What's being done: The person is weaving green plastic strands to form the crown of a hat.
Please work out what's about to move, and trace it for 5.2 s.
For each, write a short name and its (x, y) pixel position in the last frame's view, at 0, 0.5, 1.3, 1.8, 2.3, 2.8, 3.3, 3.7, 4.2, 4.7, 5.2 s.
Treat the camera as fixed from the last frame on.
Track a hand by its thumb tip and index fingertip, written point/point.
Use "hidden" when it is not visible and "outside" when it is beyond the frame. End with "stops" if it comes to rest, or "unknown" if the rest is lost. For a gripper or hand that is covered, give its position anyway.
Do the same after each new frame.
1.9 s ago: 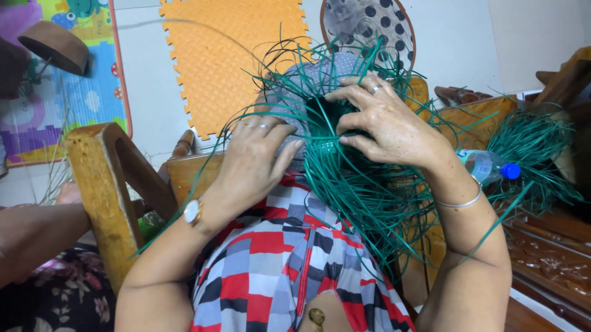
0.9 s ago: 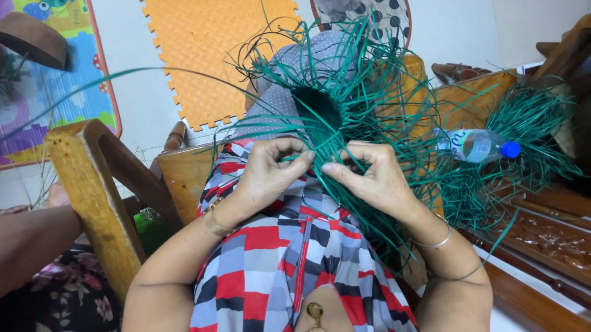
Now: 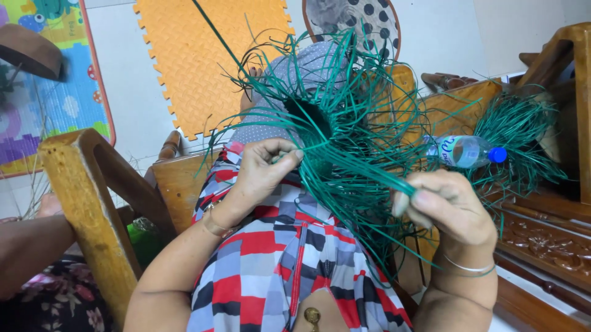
left hand: (296, 157)/(299, 156) (306, 155)/(308, 155) (308, 154)/(310, 155) (309, 153)/(307, 155) (300, 148)/(303, 143) (302, 148)/(303, 149) (306, 153)/(303, 147) (308, 155)/(309, 151) (307, 146)/(309, 148) (303, 150)/(304, 149) (298, 142)/(303, 146)
right hand: (425, 199)/(407, 212) (417, 142)/(419, 137) (319, 156)/(317, 142) (309, 145)/(306, 141) (308, 140)/(308, 142) (306, 151)/(303, 154) (304, 142)/(301, 137) (309, 139)/(312, 138) (315, 154)/(310, 155) (308, 143)/(306, 138) (311, 155)/(305, 154)

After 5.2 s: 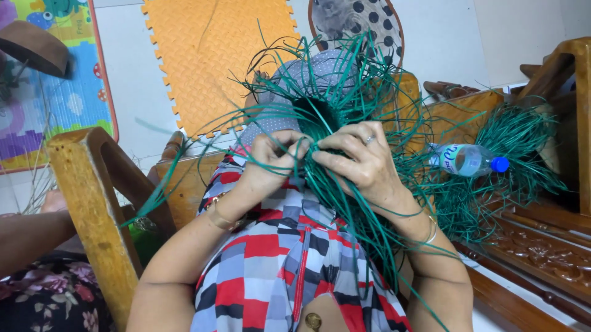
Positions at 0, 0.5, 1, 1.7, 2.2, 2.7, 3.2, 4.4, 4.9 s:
left hand: (307, 145)/(312, 149) (318, 155)/(317, 157) (317, 153)/(318, 154) (315, 150)/(321, 148) (320, 160)/(317, 155) (314, 150)/(318, 152) (332, 170)/(329, 165) (319, 155)/(321, 153) (320, 156)/(323, 151)
right hand: (322, 159)/(315, 157) (320, 144)/(318, 139) (330, 151)/(321, 155) (326, 146)/(321, 144) (325, 139)/(317, 143) (327, 157)/(321, 153) (329, 142)/(322, 144) (336, 161)/(334, 165) (342, 172)/(332, 170)

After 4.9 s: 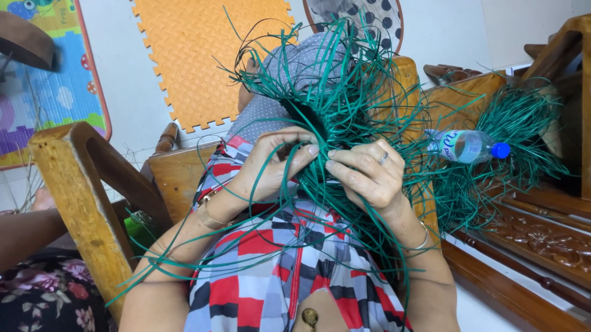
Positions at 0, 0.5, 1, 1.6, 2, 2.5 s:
right hand: (337, 167)/(326, 165) (341, 171)/(326, 164) (343, 178)/(327, 164) (336, 164)/(331, 162) (343, 168)/(337, 172) (343, 162)/(333, 159)

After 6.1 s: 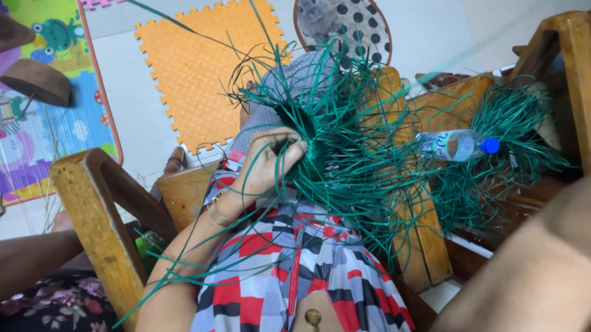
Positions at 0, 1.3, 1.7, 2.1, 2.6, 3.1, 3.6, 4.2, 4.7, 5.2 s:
left hand: (302, 143)/(301, 147) (299, 153)/(301, 154) (293, 145)/(298, 146) (298, 150)/(299, 148) (296, 154)/(294, 157) (302, 159)/(302, 160) (298, 151)/(296, 157) (299, 152)/(297, 161) (305, 160)/(297, 163) (312, 163)/(302, 166)
right hand: (514, 69)/(520, 49) (300, 142)/(298, 136) (309, 146)/(303, 147) (315, 165)/(307, 168) (302, 139)/(299, 130) (301, 138)/(298, 139) (314, 160)/(308, 159) (312, 152)/(310, 143) (311, 152)/(311, 154) (302, 137)/(307, 141)

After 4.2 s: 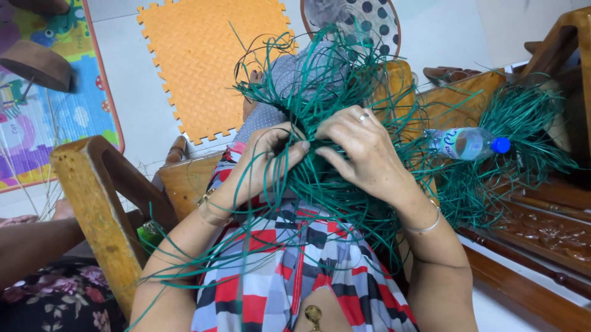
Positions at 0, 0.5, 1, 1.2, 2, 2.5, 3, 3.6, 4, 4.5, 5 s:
partly woven green hat with loose strands: (319, 143) (320, 141) (320, 141) (319, 139) (322, 131) (316, 133) (327, 134) (305, 130) (301, 137) (303, 138) (307, 140)
left hand: (305, 144)/(302, 153) (311, 153)/(302, 156) (318, 156)/(307, 159) (309, 145)/(309, 150) (319, 128)/(313, 138) (306, 115)/(301, 128) (322, 122)/(312, 134) (263, 80)/(272, 92) (202, 60)/(209, 69) (251, 142)/(256, 137) (288, 146)/(287, 152)
right hand: (318, 145)/(316, 135) (317, 144)/(317, 147) (309, 129)/(314, 133) (329, 119)/(331, 124) (278, 190)/(291, 190) (539, 152)/outside (307, 160)/(330, 107) (325, 199)/(334, 130) (353, 191)/(330, 167) (348, 188)/(327, 164) (326, 178)/(310, 161)

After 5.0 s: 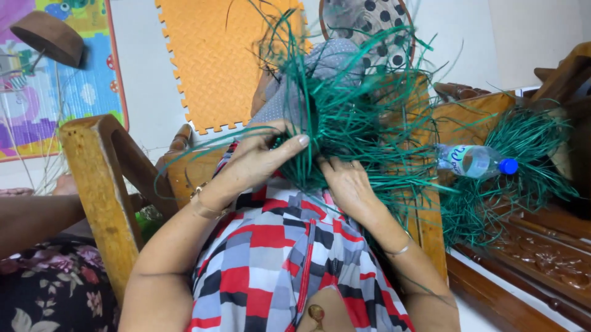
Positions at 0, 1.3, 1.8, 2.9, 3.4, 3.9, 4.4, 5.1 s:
partly woven green hat with loose strands: (321, 138) (324, 138) (315, 139) (330, 136) (330, 135) (330, 134) (328, 133) (336, 137)
left hand: (305, 141)/(303, 147) (273, 203)/(260, 232) (293, 145)/(284, 147) (245, 136)/(242, 134) (200, 137)/(201, 135) (217, 173)/(220, 179) (291, 141)/(293, 143) (307, 145)/(306, 144)
right hand: (334, 178)/(320, 159) (314, 208)/(303, 192) (282, 279)/(264, 262) (323, 129)/(329, 130) (330, 133)/(337, 131) (332, 130)/(340, 131) (333, 129)/(332, 116) (344, 126)/(343, 127)

